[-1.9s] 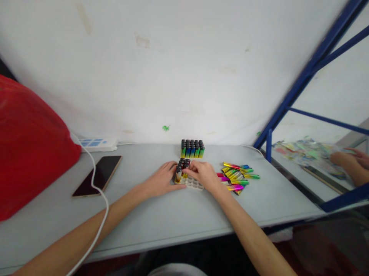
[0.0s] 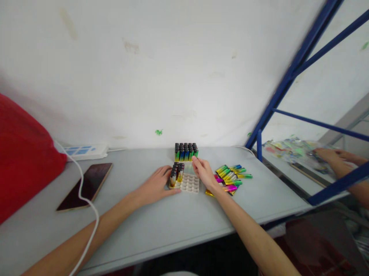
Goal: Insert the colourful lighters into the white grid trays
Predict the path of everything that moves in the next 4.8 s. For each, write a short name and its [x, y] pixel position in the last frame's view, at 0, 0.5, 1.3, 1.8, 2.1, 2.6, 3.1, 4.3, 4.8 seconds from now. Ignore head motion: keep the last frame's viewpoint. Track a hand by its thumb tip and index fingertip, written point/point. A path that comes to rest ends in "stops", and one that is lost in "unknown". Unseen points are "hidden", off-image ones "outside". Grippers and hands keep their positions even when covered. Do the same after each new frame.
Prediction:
red and gold lighter: [195, 161] [198, 163] [186, 176] [180, 178] stops
green and gold lighter: [245, 176] [245, 176] [245, 176] [245, 176] [245, 176] [245, 177] [243, 160] [196, 168] [194, 174]
right hand: [189, 154]/[194, 168] [189, 159]/[197, 171] [177, 175]/[187, 181] [176, 179]/[185, 184] [209, 157]/[214, 167] [246, 177]/[245, 179] [247, 156]/[247, 160] [193, 154]/[196, 172] [187, 168]/[189, 172]

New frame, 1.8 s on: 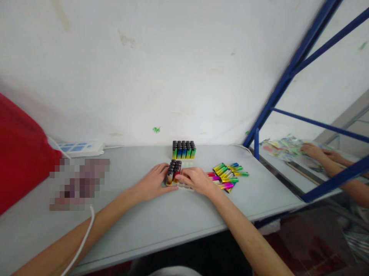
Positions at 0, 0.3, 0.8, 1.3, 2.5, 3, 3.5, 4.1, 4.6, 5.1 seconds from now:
green and gold lighter: [241, 174] [241, 174] [242, 175] [240, 158] [194, 165] [191, 172] [185, 178] [176, 178] stops
right hand: [173, 177]/[182, 182] [207, 156]/[211, 165] [243, 176]/[242, 177] [244, 155]/[244, 158] [190, 152]/[194, 169] [184, 166]/[187, 170] [175, 179]/[182, 181] [173, 179]/[183, 183] [228, 173]/[226, 171] [227, 168]/[228, 165]

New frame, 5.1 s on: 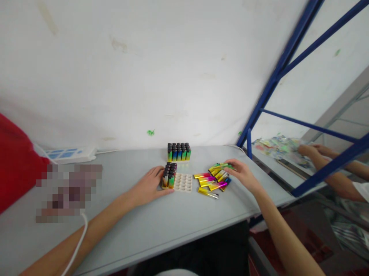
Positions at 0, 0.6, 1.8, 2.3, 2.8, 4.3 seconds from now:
green and gold lighter: [223, 166] hidden [183, 169] stops
silver and gold lighter: hidden [221, 175] [221, 175] hidden hidden [190, 166]

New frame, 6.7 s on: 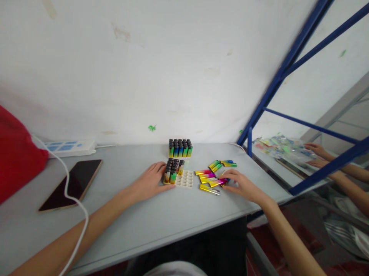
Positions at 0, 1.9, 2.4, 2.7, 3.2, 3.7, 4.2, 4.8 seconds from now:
magenta and gold lighter: [218, 182] [195, 162] [185, 170] [181, 173] stops
green and gold lighter: [217, 168] [217, 168] [217, 168] [217, 168] [216, 168] [220, 157] [205, 160] [198, 165]
right hand: [220, 185]/[218, 180] [194, 152]/[188, 164] [180, 168]/[186, 171] [175, 173]/[185, 177] [218, 168]/[213, 168] [219, 158]/[216, 161] [202, 148]/[200, 159] [194, 153]/[199, 169]

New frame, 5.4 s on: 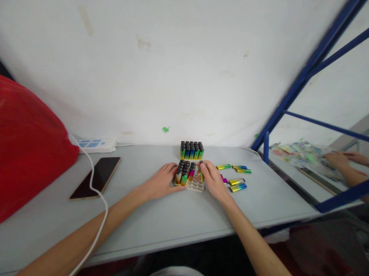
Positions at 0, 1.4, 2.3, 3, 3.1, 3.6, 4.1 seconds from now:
green and gold lighter: [202, 172] [191, 177] stops
green and gold lighter: [244, 171] [244, 171] [240, 173] [239, 174] [240, 174] [248, 169] [223, 169]
right hand: [199, 163]/[197, 168] [210, 163]/[214, 171] [237, 172]/[236, 170] [243, 173]/[243, 174] [240, 175]/[242, 176] [250, 167]/[249, 168] [219, 162]/[218, 172]

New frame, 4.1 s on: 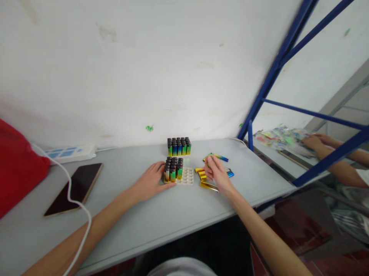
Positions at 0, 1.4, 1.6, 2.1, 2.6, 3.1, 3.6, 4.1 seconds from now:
green and gold lighter: [209, 162] [184, 176] [183, 176] [179, 177] stops
right hand: [205, 156]/[206, 165] [177, 177]/[188, 181] [176, 179]/[184, 181] [209, 150]/[199, 165] [222, 146]/[206, 148] [202, 173]/[205, 155] [221, 151]/[212, 160] [218, 162]/[214, 169]

